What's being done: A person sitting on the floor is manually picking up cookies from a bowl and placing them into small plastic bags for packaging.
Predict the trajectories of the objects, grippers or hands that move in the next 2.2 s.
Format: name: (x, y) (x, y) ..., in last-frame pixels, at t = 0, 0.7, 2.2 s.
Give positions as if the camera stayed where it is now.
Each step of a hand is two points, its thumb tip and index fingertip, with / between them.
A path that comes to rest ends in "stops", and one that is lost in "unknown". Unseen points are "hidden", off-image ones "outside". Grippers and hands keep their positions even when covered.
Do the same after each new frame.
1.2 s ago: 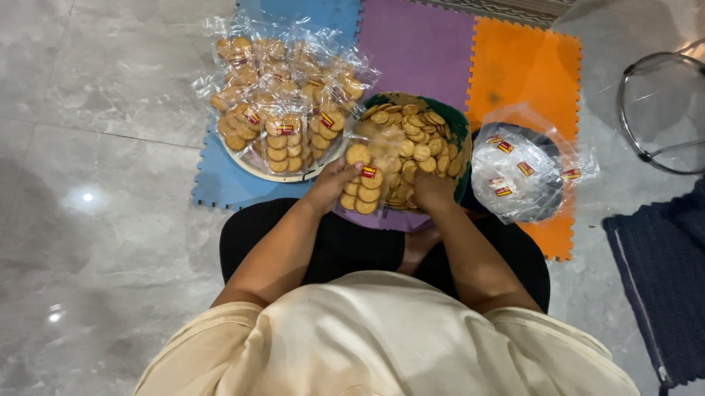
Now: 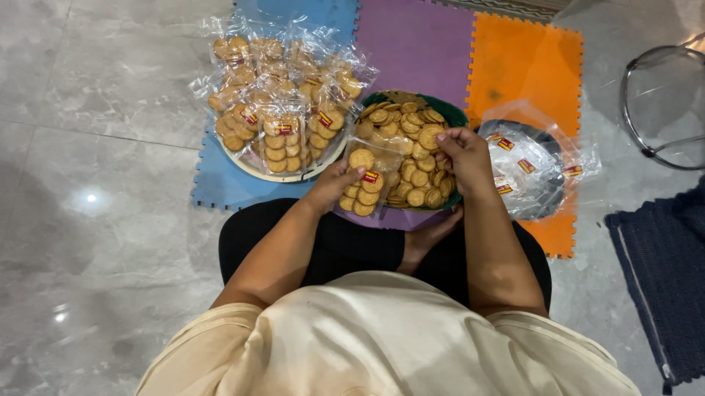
clear plastic bag of cookies with red label: (365, 180) (371, 188) (370, 198)
round golden cookie: (431, 136) (407, 150) (386, 188)
left hand: (363, 172)/(365, 164) (373, 186)/(374, 177) (376, 195)/(379, 175)
right hand: (440, 137)/(442, 138) (409, 150)/(417, 142) (396, 188)/(395, 182)

